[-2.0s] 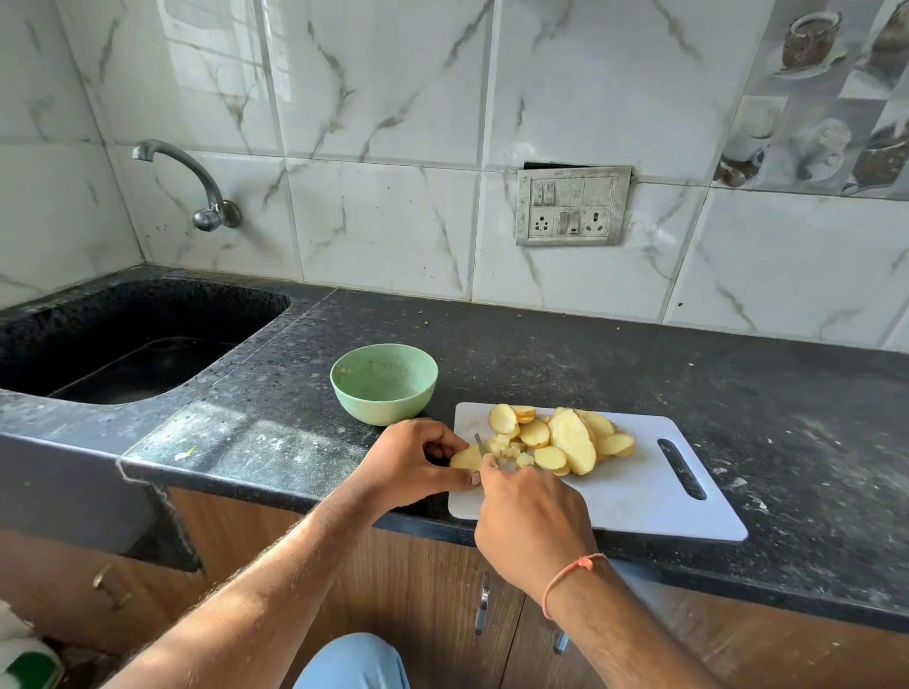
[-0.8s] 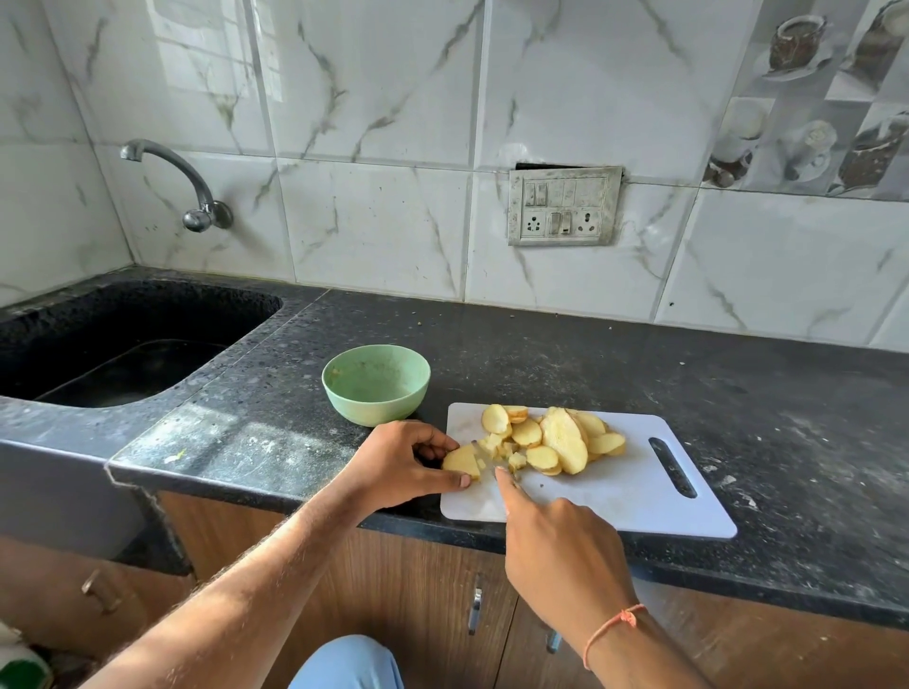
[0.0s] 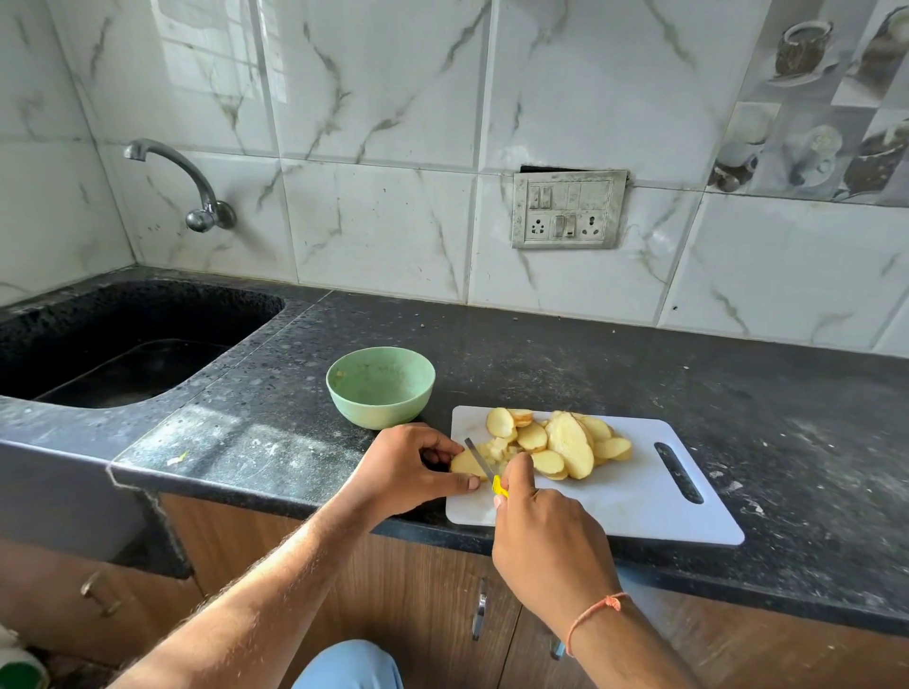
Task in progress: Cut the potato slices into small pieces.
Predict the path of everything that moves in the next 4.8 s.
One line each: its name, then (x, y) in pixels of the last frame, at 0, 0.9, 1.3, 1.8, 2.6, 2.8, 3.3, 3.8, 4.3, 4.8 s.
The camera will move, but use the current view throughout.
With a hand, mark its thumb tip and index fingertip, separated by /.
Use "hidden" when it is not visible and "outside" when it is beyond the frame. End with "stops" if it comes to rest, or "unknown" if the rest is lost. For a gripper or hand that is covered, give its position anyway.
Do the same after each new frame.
small knife with yellow handle: (493, 477) (483, 477) (499, 512) (517, 507) (502, 482) (495, 483) (470, 459) (500, 526) (512, 506) (511, 493)
right hand: (507, 486)/(512, 449) (506, 508)/(495, 458) (514, 538)/(509, 500) (522, 530)/(531, 517) (511, 497)/(515, 482) (502, 491)/(506, 468) (496, 496)/(481, 445) (508, 560)/(510, 521) (517, 563)/(533, 542) (521, 507)/(523, 484)

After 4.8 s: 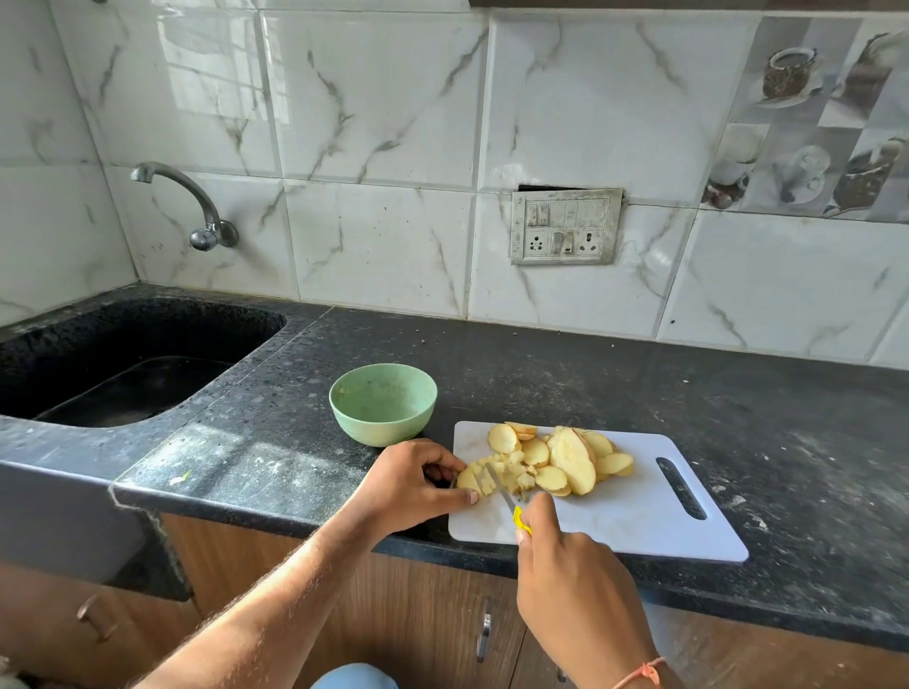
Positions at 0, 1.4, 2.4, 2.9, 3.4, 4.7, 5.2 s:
small knife with yellow handle: (516, 510) (491, 526) (494, 512) (493, 502) (477, 493) (619, 443) (625, 439)
oblong potato slice: (473, 480) (473, 478) (473, 478) (473, 482) (472, 480) (476, 475) (494, 470)
left hand: (477, 497)/(465, 472) (470, 496)/(462, 475) (470, 500)/(459, 478) (464, 496)/(458, 480) (466, 492)/(458, 482) (481, 493)/(464, 470) (493, 483)/(482, 464)
right hand: (526, 524)/(527, 500) (502, 559)/(500, 515) (513, 574)/(517, 536) (506, 512)/(509, 479) (489, 520)/(486, 481) (642, 468)/(640, 470) (647, 462)/(647, 466)

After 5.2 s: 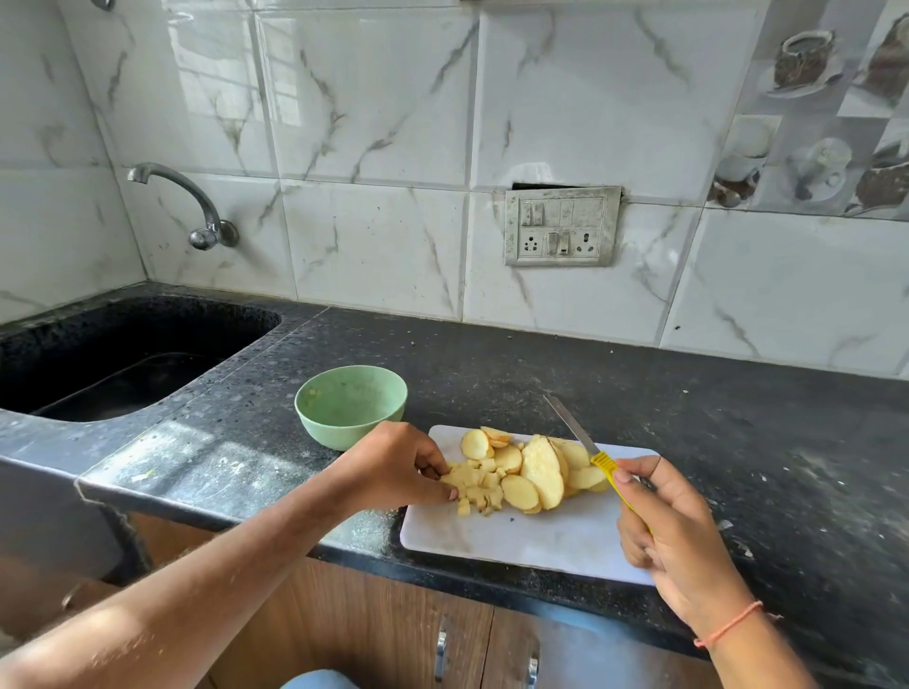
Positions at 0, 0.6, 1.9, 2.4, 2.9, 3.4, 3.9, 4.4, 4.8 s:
small knife with yellow handle: (595, 453) (600, 453) (600, 451) (601, 449) (599, 451) (511, 488) (476, 501) (466, 497) (452, 506)
round potato slice: (496, 435) (496, 435) (496, 435) (496, 435) (425, 450) (411, 494) (427, 494) (434, 488) (436, 487)
left hand: (454, 494)/(447, 473) (462, 446)/(482, 448) (462, 447)/(490, 431) (456, 446)/(486, 417) (425, 441)/(428, 431) (410, 509)/(423, 469) (416, 509)/(431, 465) (429, 502)/(432, 464) (436, 502)/(436, 464)
right hand: (617, 479)/(617, 484) (621, 476)/(618, 479) (618, 472)/(616, 475) (620, 471)/(617, 476) (620, 472)/(618, 476) (524, 509)/(532, 513) (492, 530)/(491, 487) (469, 508)/(472, 488) (462, 522)/(458, 500)

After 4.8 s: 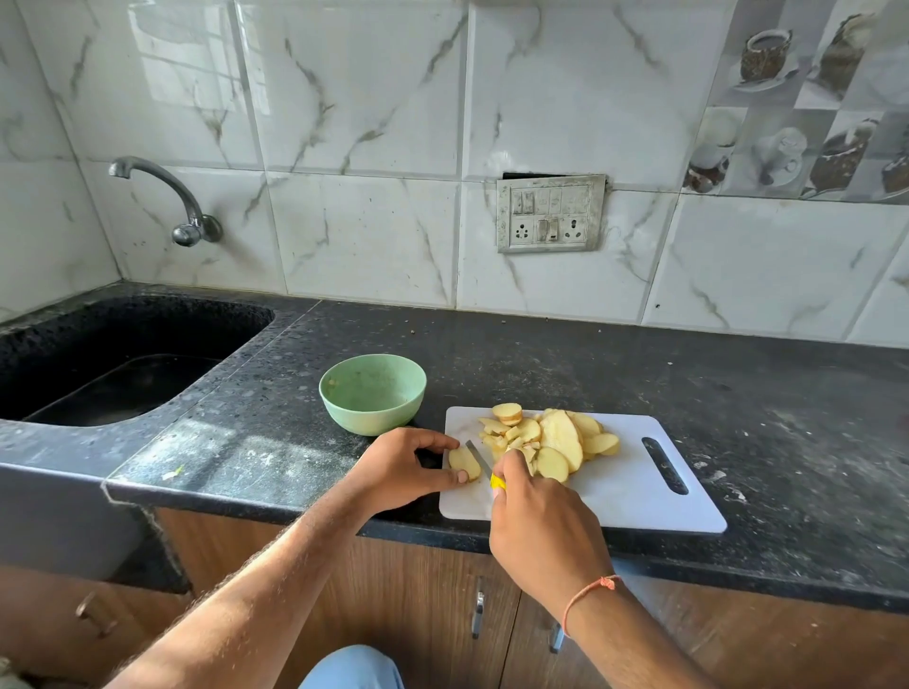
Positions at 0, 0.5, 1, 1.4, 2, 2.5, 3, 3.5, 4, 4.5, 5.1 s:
small knife with yellow handle: (491, 475) (487, 481) (510, 501) (490, 470) (496, 503) (503, 493) (472, 471) (504, 526) (475, 476) (481, 496) (538, 463)
left hand: (468, 475)/(461, 441) (468, 474)/(461, 439) (470, 477)/(459, 441) (469, 478)/(458, 447) (469, 476)/(456, 448) (465, 478)/(453, 451) (466, 475)/(452, 452) (467, 477)/(453, 455) (461, 474)/(450, 459) (460, 474)/(449, 459) (458, 473)/(458, 440)
right hand: (502, 487)/(496, 468) (508, 508)/(495, 478) (523, 508)/(521, 495) (501, 479)/(497, 466) (518, 520)/(509, 501) (514, 506)/(512, 490) (490, 491)/(481, 473) (516, 538)/(514, 530) (493, 490)/(484, 473) (505, 516)/(492, 490) (557, 481)/(556, 479)

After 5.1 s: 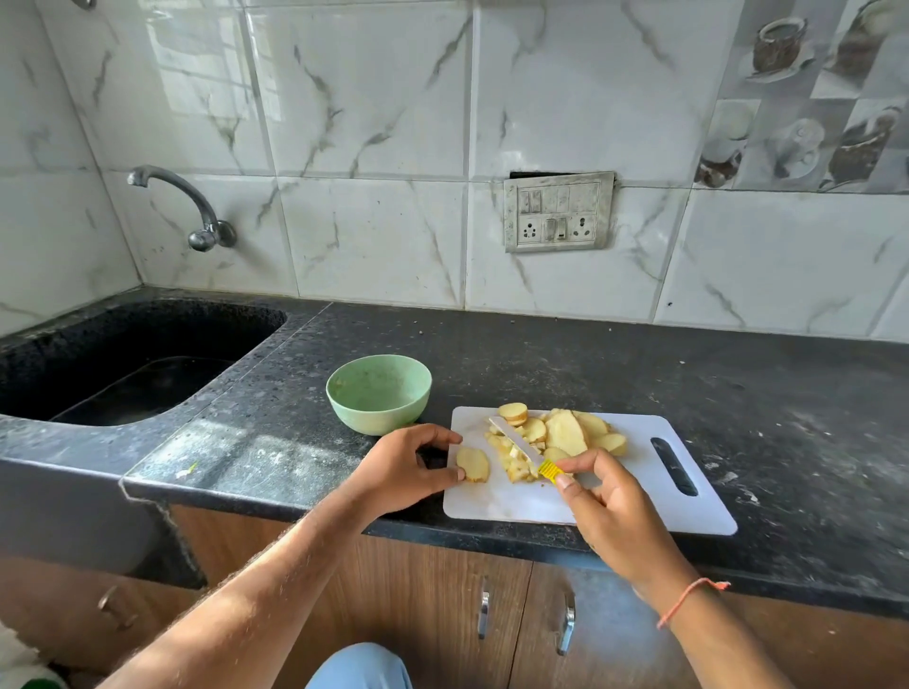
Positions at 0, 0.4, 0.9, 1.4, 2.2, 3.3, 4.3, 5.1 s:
small knife with yellow handle: (541, 463) (552, 461) (554, 461) (551, 463) (513, 494) (494, 491) (514, 503) (489, 492)
left hand: (462, 473)/(462, 440) (463, 470)/(503, 458) (476, 466)/(475, 452) (485, 472)/(480, 464) (474, 480)/(470, 463) (473, 469)/(471, 461) (473, 469)/(469, 457) (467, 471)/(463, 464)
right hand: (561, 481)/(560, 479) (571, 472)/(570, 472) (572, 472)/(572, 471) (570, 475)/(569, 473) (522, 509)/(523, 498) (506, 503)/(504, 486) (532, 533)/(533, 512) (503, 505)/(499, 474)

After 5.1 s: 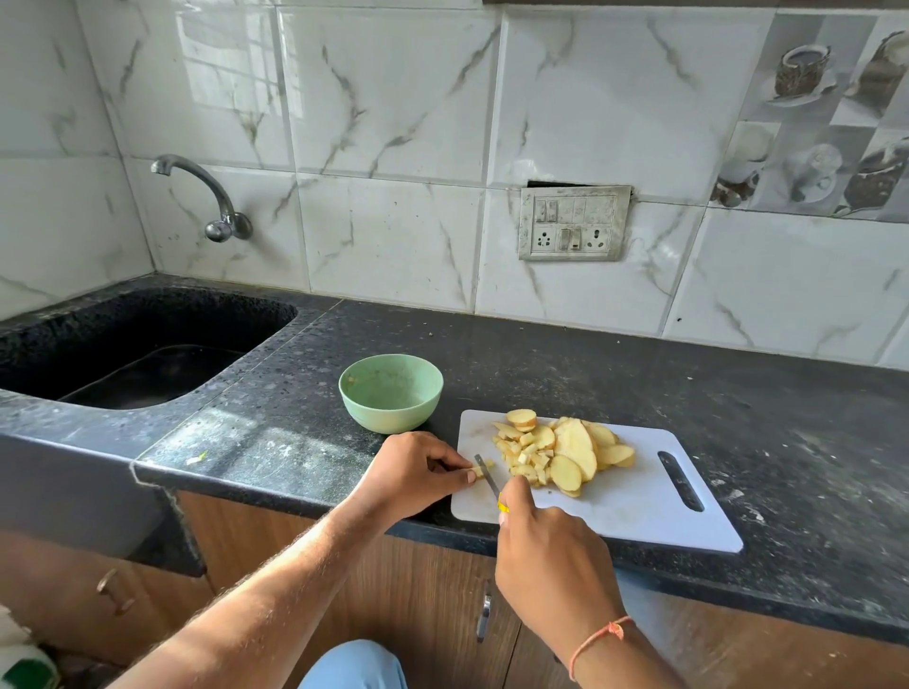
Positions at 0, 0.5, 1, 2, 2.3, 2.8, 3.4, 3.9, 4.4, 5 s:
small knife with yellow handle: (498, 496) (511, 515) (509, 496) (490, 495) (493, 514) (516, 493) (496, 501) (488, 499) (515, 503) (493, 502)
right hand: (512, 510)/(510, 479) (534, 562)/(533, 532) (519, 506)/(518, 489) (502, 509)/(500, 479) (504, 539)/(501, 511) (520, 541)/(527, 519) (506, 508)/(505, 485) (502, 513)/(498, 487) (527, 567)/(530, 537) (503, 511)/(503, 489)

